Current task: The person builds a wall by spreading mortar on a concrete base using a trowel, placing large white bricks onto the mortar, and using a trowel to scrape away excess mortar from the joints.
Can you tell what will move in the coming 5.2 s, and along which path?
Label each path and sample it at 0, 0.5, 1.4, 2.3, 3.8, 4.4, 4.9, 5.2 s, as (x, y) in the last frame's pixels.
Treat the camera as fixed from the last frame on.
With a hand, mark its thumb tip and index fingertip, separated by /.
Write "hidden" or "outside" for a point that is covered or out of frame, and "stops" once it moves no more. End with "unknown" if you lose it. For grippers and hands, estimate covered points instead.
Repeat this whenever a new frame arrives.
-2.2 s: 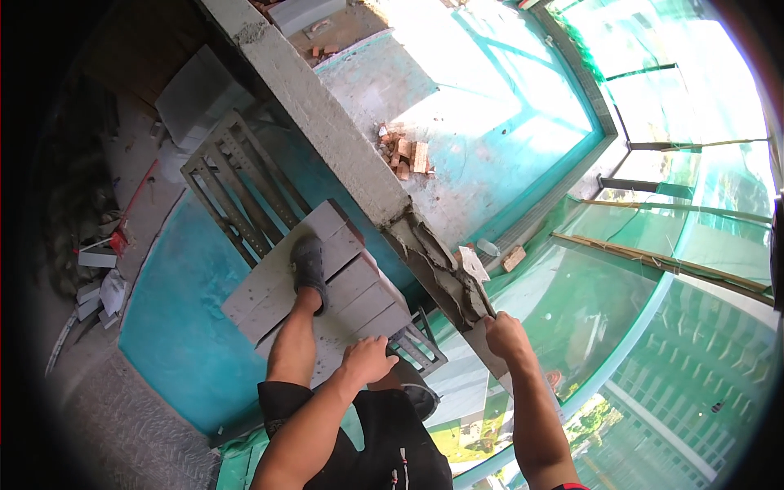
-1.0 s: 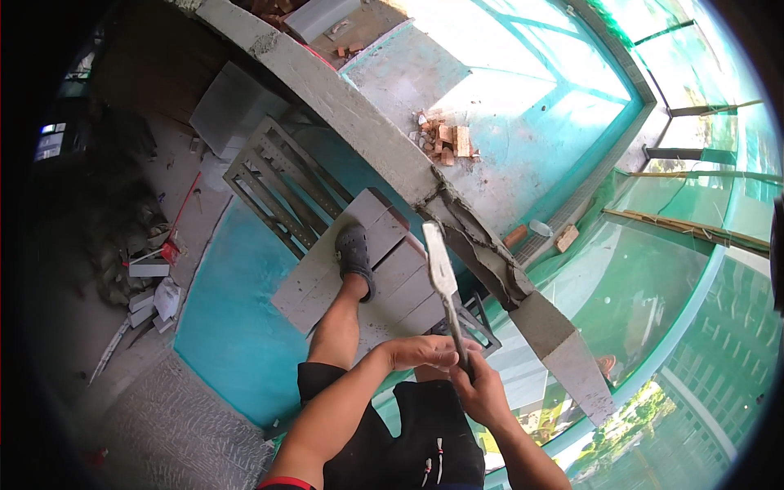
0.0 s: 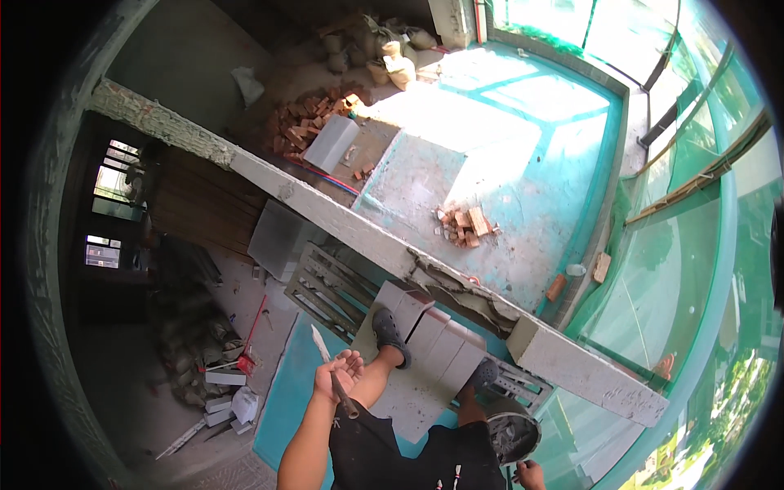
narrow steel brick knife trowel: (331, 370) (321, 458) (298, 284) (374, 209) (335, 171) (347, 189) (355, 198) (356, 198)
green-handled rectangular trowel: hidden hidden (495, 453) (495, 453) (495, 453) (495, 453) (475, 423) (464, 429)
dark mortar bucket: (508, 432) (508, 432) (508, 432) (508, 432) (508, 432) (508, 428) (486, 412) (482, 415)
left hand: (340, 361)/(347, 353) (336, 463)/(336, 462) (275, 303)/(279, 304) (357, 226)/(352, 229) (328, 191)/(324, 186) (339, 206)/(334, 207) (344, 214)/(343, 208) (347, 214)/(345, 210)
right hand: (518, 463)/(517, 466) (541, 438)/(535, 447) outside (401, 463)/(398, 469) (489, 462)/(489, 462) (487, 451)/(480, 455) (496, 453)/(484, 442) (495, 422)/(494, 427)

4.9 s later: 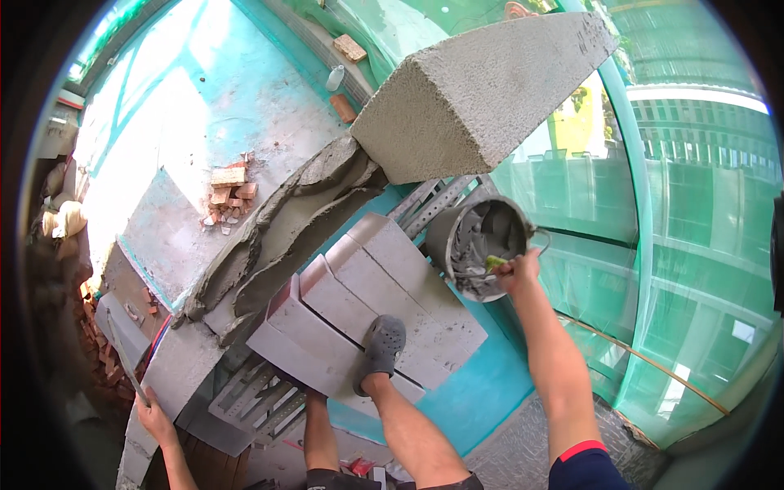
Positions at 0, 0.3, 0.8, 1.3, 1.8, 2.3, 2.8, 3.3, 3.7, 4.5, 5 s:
narrow steel brick knife trowel: (127, 361) (127, 361) (120, 366) (121, 364) (130, 354) (134, 356) (156, 455) (164, 476) (128, 437) (147, 438) (146, 445)
green-handled rectangular trowel: (483, 262) (486, 278) (491, 303) (492, 304) (493, 305) (312, 330) (294, 326) (285, 348) (272, 367) (264, 386) (242, 384)
left hand: (145, 387)/(142, 382) (145, 383)/(144, 379) (139, 390)/(139, 385) (144, 388)/(137, 384) (149, 380)/(144, 380) (157, 391)/(164, 399) (180, 481)/(185, 487) outside (156, 461)/(164, 463) (189, 472)/(187, 469) (185, 479)/(184, 481)
right hand: (539, 248)/(520, 261) (495, 236)/(497, 239) (502, 291)/(516, 299) (498, 288)/(506, 290) (519, 324)/(527, 329) (291, 397)/(291, 392) (234, 357)/(251, 358) (236, 369)/(254, 368) (241, 391)/(250, 387) (241, 411)/(242, 403) (230, 416)/(226, 405)

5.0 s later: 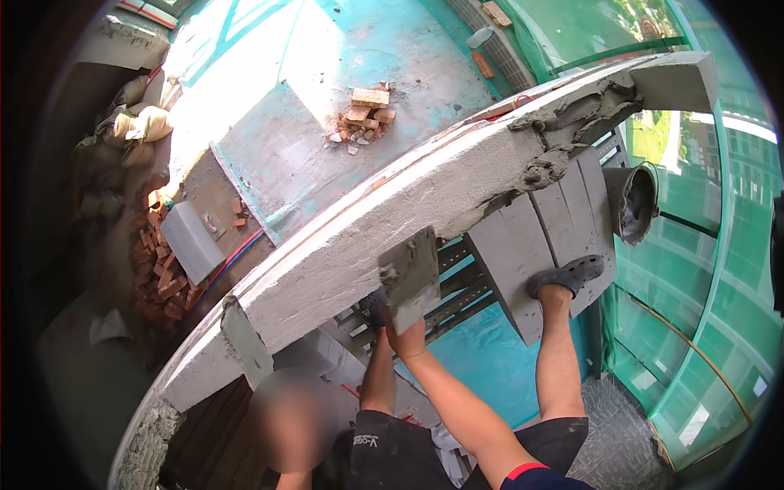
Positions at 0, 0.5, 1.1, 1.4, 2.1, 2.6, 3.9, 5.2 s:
narrow steel brick knife trowel: (251, 349) (240, 351) (222, 361) (253, 363) (372, 388) (375, 387) hidden (338, 428)
green-handled rectangular trowel: (409, 281) (395, 332) (366, 336) (498, 296) (587, 254) (626, 233) (512, 142) (418, 135)
left hand: (308, 401)/(305, 404) (292, 395)/(301, 405) (283, 401)/(291, 406) (308, 400)/(318, 416) (386, 446)/(375, 446) (388, 415)/(383, 418) (360, 455)/(364, 463) (353, 449)/(353, 455)
right hand: (384, 318)/(386, 302) (411, 349)/(411, 332) (399, 330)/(399, 318) (527, 304)/(528, 295) (641, 228)/(646, 235) (642, 230)/(647, 237) (569, 162)/(589, 150) (510, 206)/(541, 176)

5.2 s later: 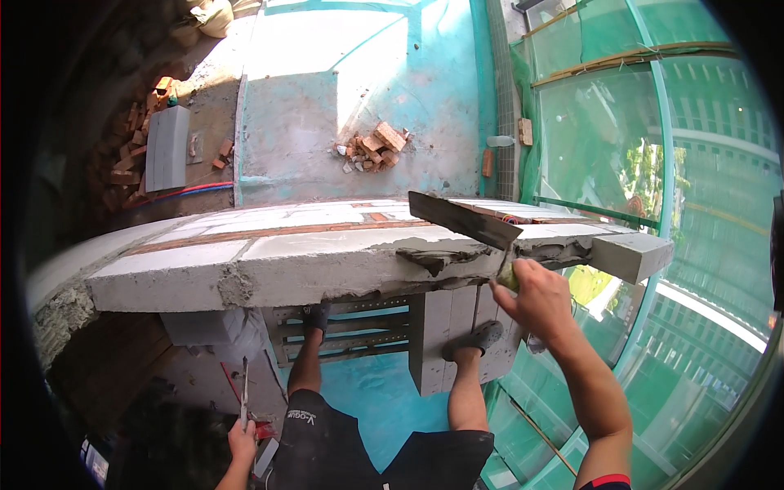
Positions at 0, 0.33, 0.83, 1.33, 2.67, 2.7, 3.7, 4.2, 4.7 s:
narrow steel brick knife trowel: (244, 397) (243, 400) (245, 408) (237, 390) (263, 413) (264, 412) (291, 427) (274, 424) (255, 413)
green-handled rectangular trowel: (470, 223) (519, 216) (391, 223) (461, 289) (551, 237) (552, 236) (530, 233) (413, 231) (451, 303)
left hand: (251, 423)/(249, 428) (250, 428)/(250, 433) (255, 434)/(256, 439) (244, 419)/(245, 424) (277, 436)/(279, 443) (278, 436)/(281, 444) (309, 446)/(312, 451) (290, 446)/(293, 452) (268, 436)/(270, 441)
right hand: (497, 286)/(520, 279) (547, 233)/(562, 232) (439, 240)/(460, 233) (480, 346)/(501, 350) (560, 258)/(566, 268) (567, 256)/(572, 266) (549, 264)/(560, 268) (443, 232)/(463, 257) (477, 330)/(455, 349)

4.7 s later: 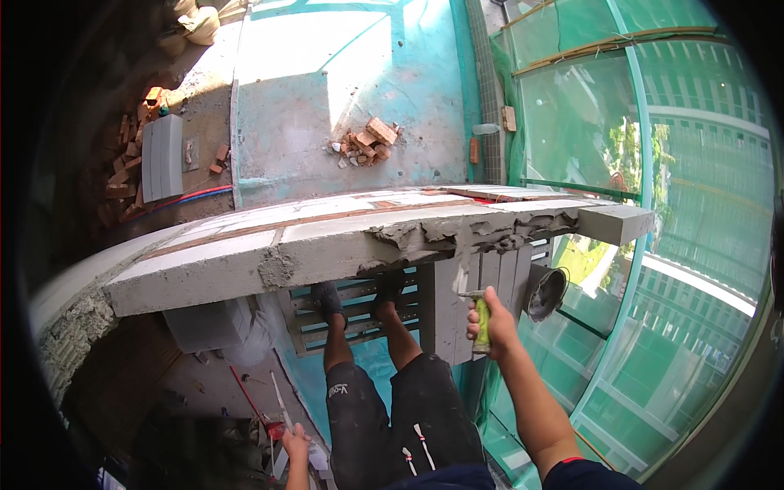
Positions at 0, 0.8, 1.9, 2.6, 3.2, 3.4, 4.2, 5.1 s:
narrow steel brick knife trowel: (282, 403) (253, 388) (315, 311) hidden hidden hidden (262, 331) (280, 328)
green-handled rectangular trowel: (466, 267) (488, 268) (531, 325) (516, 253) (493, 288) (510, 302) (528, 309) (561, 284)
left hand: (297, 423)/(300, 429) (266, 411)/(268, 418) (306, 365)/(298, 371) (340, 357)/(333, 365) (329, 322)/(327, 332) (328, 331)/(323, 339) (255, 361)/(253, 363) (279, 356)/(272, 364)
right hand: (490, 288)/(472, 306) (486, 304)/(492, 311) (527, 342)/(518, 352) (523, 282)/(522, 277) (501, 321)/(496, 326) (514, 336)/(505, 337) (534, 320)/(537, 325) (575, 309)/(578, 305)

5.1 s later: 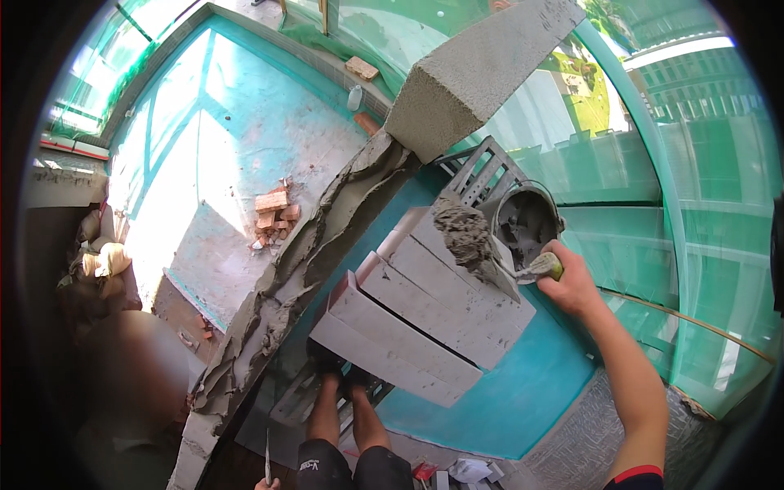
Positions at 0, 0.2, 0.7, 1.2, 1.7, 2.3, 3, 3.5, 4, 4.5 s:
narrow steel brick knife trowel: (267, 458) (272, 462) (277, 470) (276, 461) (275, 468) (277, 465) (311, 477) (323, 489) stops
green-handled rectangular trowel: (484, 255) (457, 230) (478, 184) (508, 167) (537, 180) (568, 179) (408, 57) (420, 56) outside (388, 55)
left hand: (277, 478)/(276, 486) (283, 483)/outside (289, 489)/outside (288, 482)/outside (288, 488)/outside (290, 486)/outside outside outside outside outside
right hand: (540, 277)/(546, 262) (510, 227)/(514, 211) (531, 203)/(533, 192) (555, 183)/(560, 175) (590, 201)/(588, 199) (605, 210)/(619, 211) (481, 43)/(564, 80) (483, 42)/(564, 45) outside/(614, 13) (433, 21)/(516, 55)

